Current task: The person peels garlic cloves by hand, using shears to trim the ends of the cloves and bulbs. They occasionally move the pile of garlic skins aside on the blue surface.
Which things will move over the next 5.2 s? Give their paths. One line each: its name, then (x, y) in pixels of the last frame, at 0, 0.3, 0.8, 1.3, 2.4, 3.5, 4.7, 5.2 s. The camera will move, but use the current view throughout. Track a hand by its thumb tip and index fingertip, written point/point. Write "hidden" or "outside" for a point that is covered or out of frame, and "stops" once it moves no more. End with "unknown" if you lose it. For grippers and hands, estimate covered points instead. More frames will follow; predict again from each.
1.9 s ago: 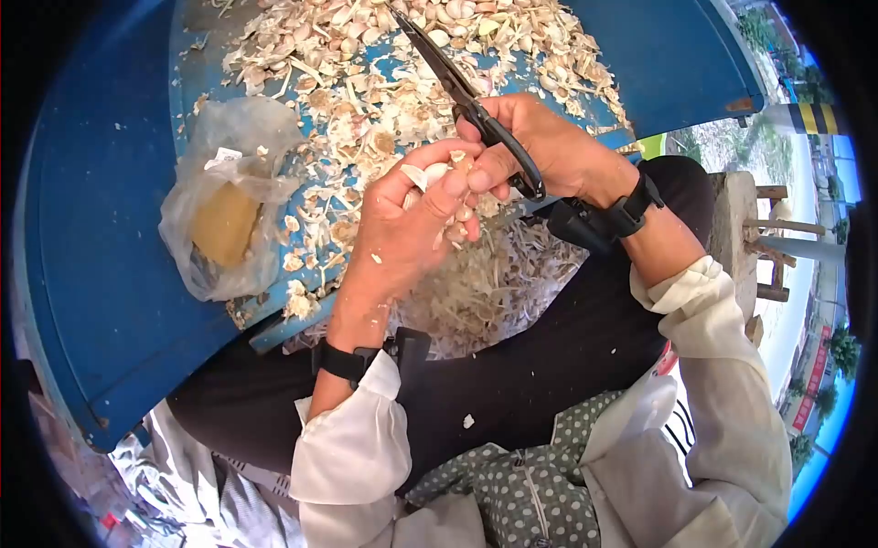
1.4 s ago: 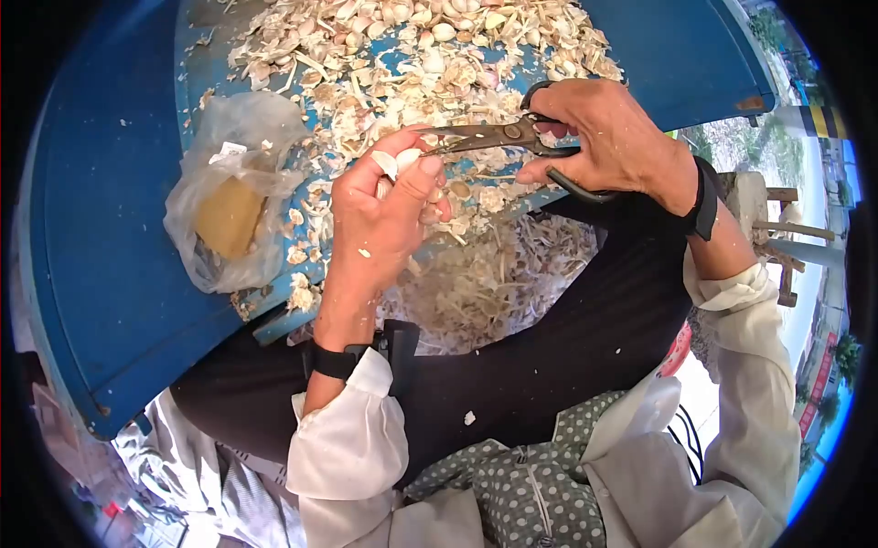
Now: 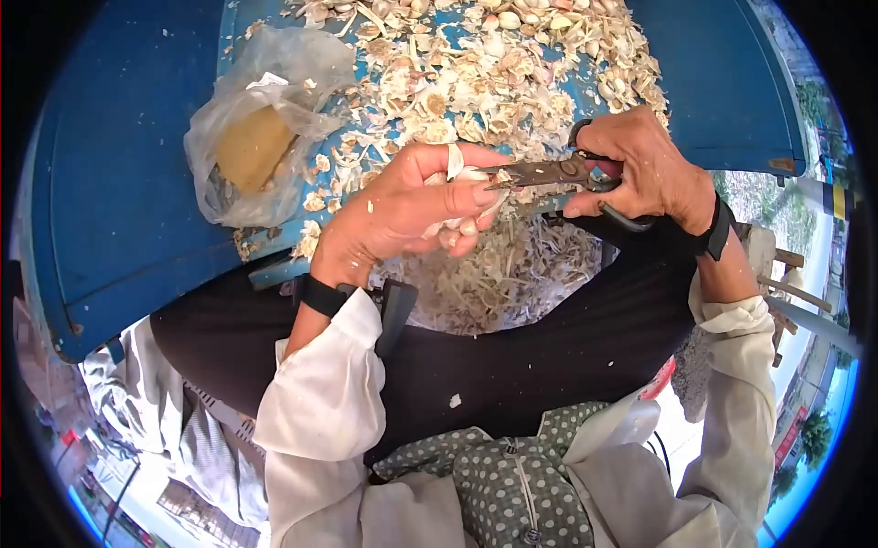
black-handled metal shears: (573, 171) (596, 169) (616, 119) (554, 53) (517, 142) (458, 91) (526, 24) (526, 53)
small handful of garlic cloves: hidden hidden hidden hidden (427, 123) hidden (424, 153) (429, 151)
left hand: (490, 185)/(505, 170) (514, 218)/(527, 202) (257, 425)/(254, 414) (197, 430)/(198, 420) (427, 124)/(422, 106) (458, 106)/(473, 106) (407, 99)/(432, 120) (473, 107)/(476, 95)
right hand: (575, 216)/(610, 162) (565, 216)/(605, 190) (584, 139)/(589, 139) (556, 67)/(566, 65) (523, 187)/(568, 157) (486, 114)/(516, 87) (513, 44)/(541, 42) (496, 103)/(503, 78)

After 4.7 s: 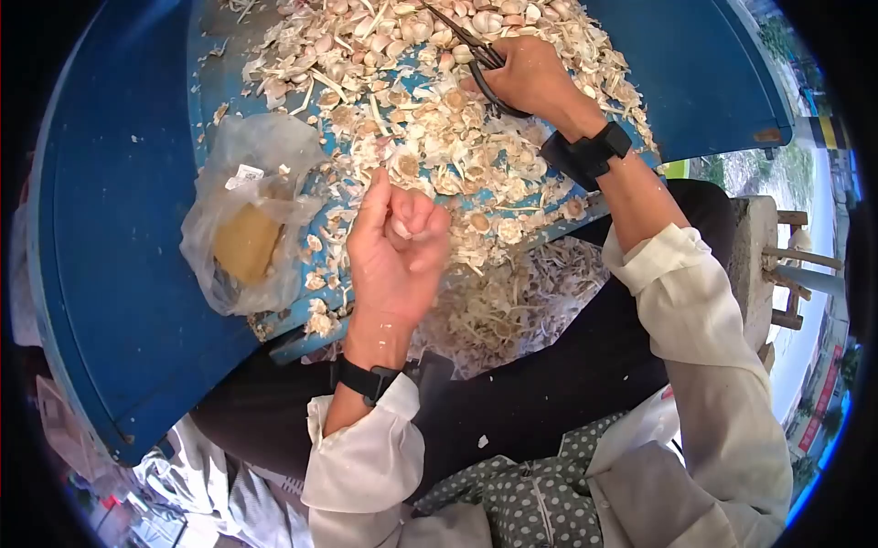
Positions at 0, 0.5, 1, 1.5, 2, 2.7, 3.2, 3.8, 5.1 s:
black-handled metal shears: (480, 55) (478, 105) (487, 126) (533, 191) (481, 73) (432, 98) (402, 73) (439, 135) (484, 205)
small handful of garlic cloves: (402, 227) (406, 226) (410, 225) (415, 224) (423, 234) (416, 224) (396, 216) (420, 233) (476, 245)
left hand: (375, 177)/(402, 195) (438, 172)/(442, 152) (438, 180)/(438, 160) (454, 194)/(454, 178) (406, 177)/(441, 177) (399, 171)/(415, 163) (364, 168)/(407, 179) (402, 177)/(427, 183) (464, 177)/(494, 182)
right hand: (472, 79)/(499, 69) (459, 166)/(461, 136) (487, 183)/(518, 146) (520, 229)/(560, 195) (473, 89)/(491, 79) (396, 146)/(432, 140) (425, 82)/(434, 69) (418, 167)/(435, 164) (506, 215)/(516, 178)

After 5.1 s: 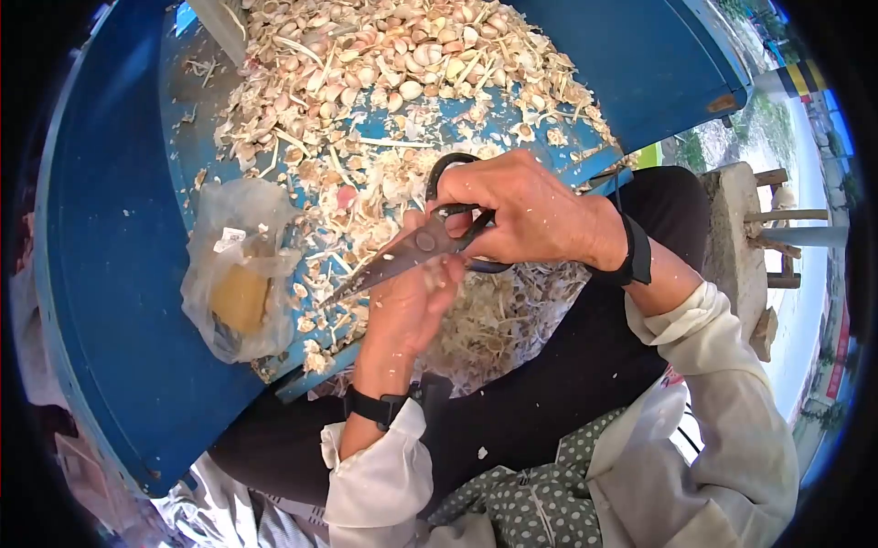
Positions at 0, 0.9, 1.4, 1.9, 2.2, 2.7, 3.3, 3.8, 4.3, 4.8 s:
black-handled metal shears: (431, 240) (461, 225) (472, 232) (359, 102) (405, 84) (358, 165) (407, 82) (365, 185) (365, 216) (389, 357)
small handful of garlic cloves: (436, 274) hidden hidden (376, 248) (383, 246) (392, 233) (379, 242) (373, 243) (359, 300) (395, 409)
left hand: (415, 215)/(446, 212) (371, 230)/(368, 207) (366, 238)/(368, 213) (344, 225)/(372, 215) (355, 210)/(380, 196) (371, 204)/(387, 191) (361, 211)/(367, 193) (398, 226)/(368, 187) (383, 283)/(352, 235) (374, 401)/(383, 366)
right hand: (453, 246)/(456, 210) (467, 272)/(507, 235) (460, 262)/(499, 236) (386, 108)/(390, 93) (386, 127)/(411, 120) (394, 189)/(408, 167) (388, 127)/(399, 114) (374, 232)/(386, 206) (388, 266)/(386, 236) (394, 378)/(373, 356)

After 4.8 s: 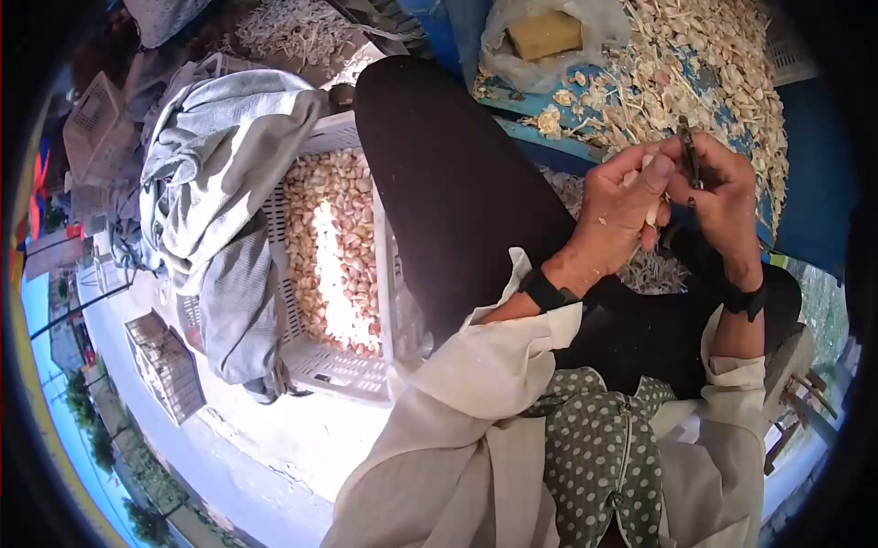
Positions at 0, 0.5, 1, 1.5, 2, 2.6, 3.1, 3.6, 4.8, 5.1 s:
black-handled metal shears: (689, 153) (832, 210) (828, 176) (768, 144) (755, 151) (743, 158) (761, 148) (762, 169) (765, 179) (765, 179)
small handful of garlic cloves: (645, 192) (306, 245) hidden hidden hidden hidden hidden hidden hidden hidden
few pale garlic cloves: hidden hidden hidden hidden (719, 113) (713, 123) (709, 170) (697, 225) (690, 140) (673, 126)
pile of papery garlic skins: (645, 110) (645, 110) (645, 110) (645, 110) (645, 110) (645, 110) (645, 110) (681, 143) (721, 145) (689, 150)
left hand: (665, 163)/(668, 157) (280, 241)/(293, 220) (296, 243)/(297, 232) (739, 148)/(727, 135) (717, 100)/(718, 109) (709, 106)/(715, 128) (698, 62)/(681, 66) (704, 250)/(698, 236) (685, 107)/(697, 132) (664, 87)/(686, 112)
right hand: (672, 170)/(670, 145) (810, 209)/(799, 187) (821, 179)/(825, 188) (770, 162)/(775, 167) (751, 179)/(767, 175) (735, 171)/(748, 178) (752, 148)/(759, 155) (768, 187)/(772, 181) (752, 157)/(754, 158) (710, 117)/(714, 105)

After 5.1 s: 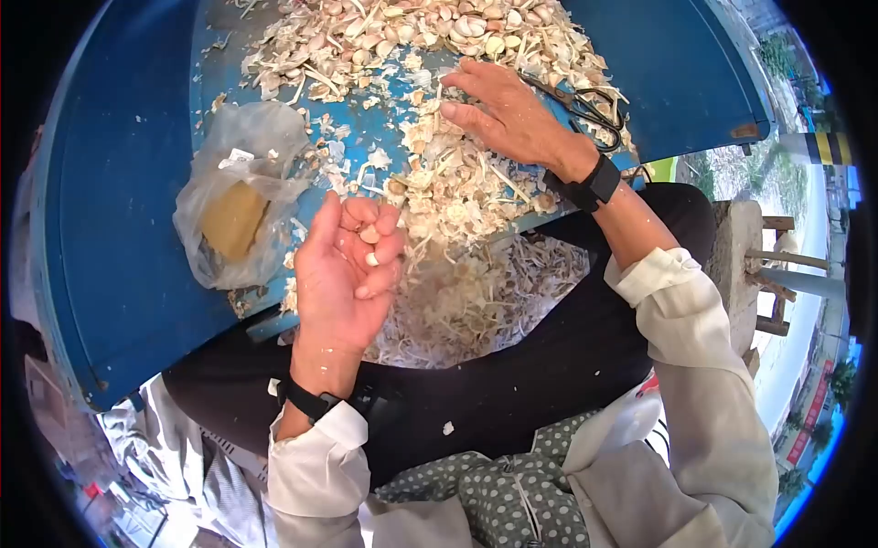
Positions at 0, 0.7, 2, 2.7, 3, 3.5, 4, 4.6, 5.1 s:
few pale garlic cloves: (369, 236) hidden hidden hidden hidden hidden (315, 257) hidden hidden
pile of papery garlic skins: (453, 178) (395, 222) (400, 282) (458, 296) stops
heap of unpeeled garlic cloves: (412, 30) (412, 30) (412, 30) (412, 30) outside outside (398, 30) stops
yellowish garlic clove: hidden hidden hidden hidden hidden (398, 86) (348, 112) (341, 129) (326, 136)
left hand: (336, 195)/(370, 207) (176, 228)/(195, 240) (138, 270)/(153, 261) (211, 229)/(232, 225) (233, 223)/(258, 222) (265, 204)/(290, 206) (287, 214)/(300, 204) (318, 195)/(335, 191) (314, 186)/(342, 189)
right hand: (448, 124)/(450, 99) (421, 243)/(406, 192) (330, 354)/(310, 329) (387, 247)/(372, 192) outside (432, 41)/(455, 8) (521, 21)/(522, 0) (359, 128)/(340, 117) (338, 139)/(327, 130)

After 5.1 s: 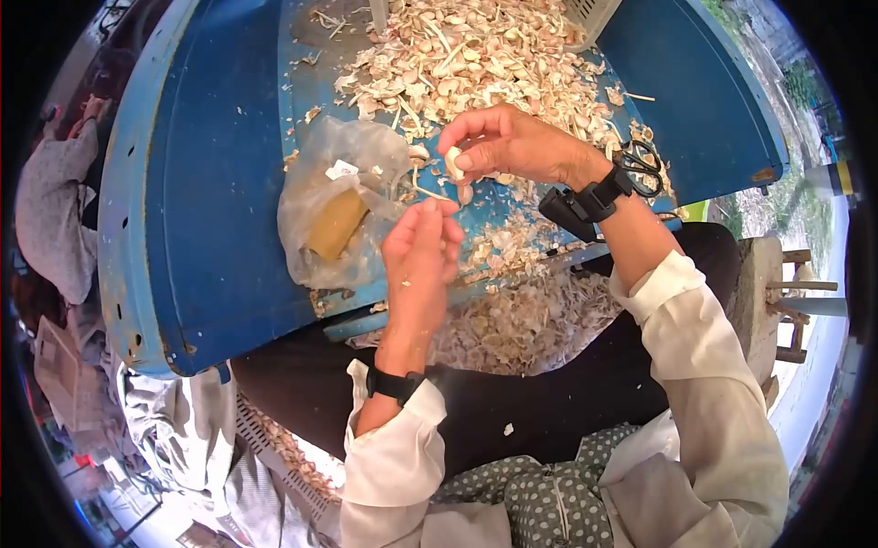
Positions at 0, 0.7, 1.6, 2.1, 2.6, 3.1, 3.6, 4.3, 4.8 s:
few pale garlic cloves: hidden hidden hidden hidden hidden hidden (449, 266) (468, 239) (456, 243)
yellowish garlic clove: (454, 163) (553, 167) (550, 263) (825, 228) hidden hidden hidden hidden hidden
curved pinkish garlic clove: (485, 167) (485, 167) (485, 167) (485, 167) (485, 167) (486, 167) (488, 167) (468, 223) hidden
pale garlic clove with husk: (418, 152) (418, 152) (418, 152) (418, 152) (418, 152) (418, 152) (418, 152) (418, 152) (442, 147)
left hand: (434, 203)/(453, 209) (428, 208)/(447, 231) (542, 276)/(551, 297) (508, 245)/(504, 280) (461, 221)/(470, 253) (473, 215)/(492, 217) (436, 221)/(453, 227) (459, 226)/(481, 212) (432, 210)/(455, 213)
right hand: (460, 167)/(446, 158) (537, 142)/(525, 138) (553, 280)/(547, 265) (829, 236)/(823, 224) (518, 193)/(517, 181) (474, 202)/(475, 197) (502, 172)/(483, 156) (481, 174)/(472, 181) (441, 154)/(442, 150)

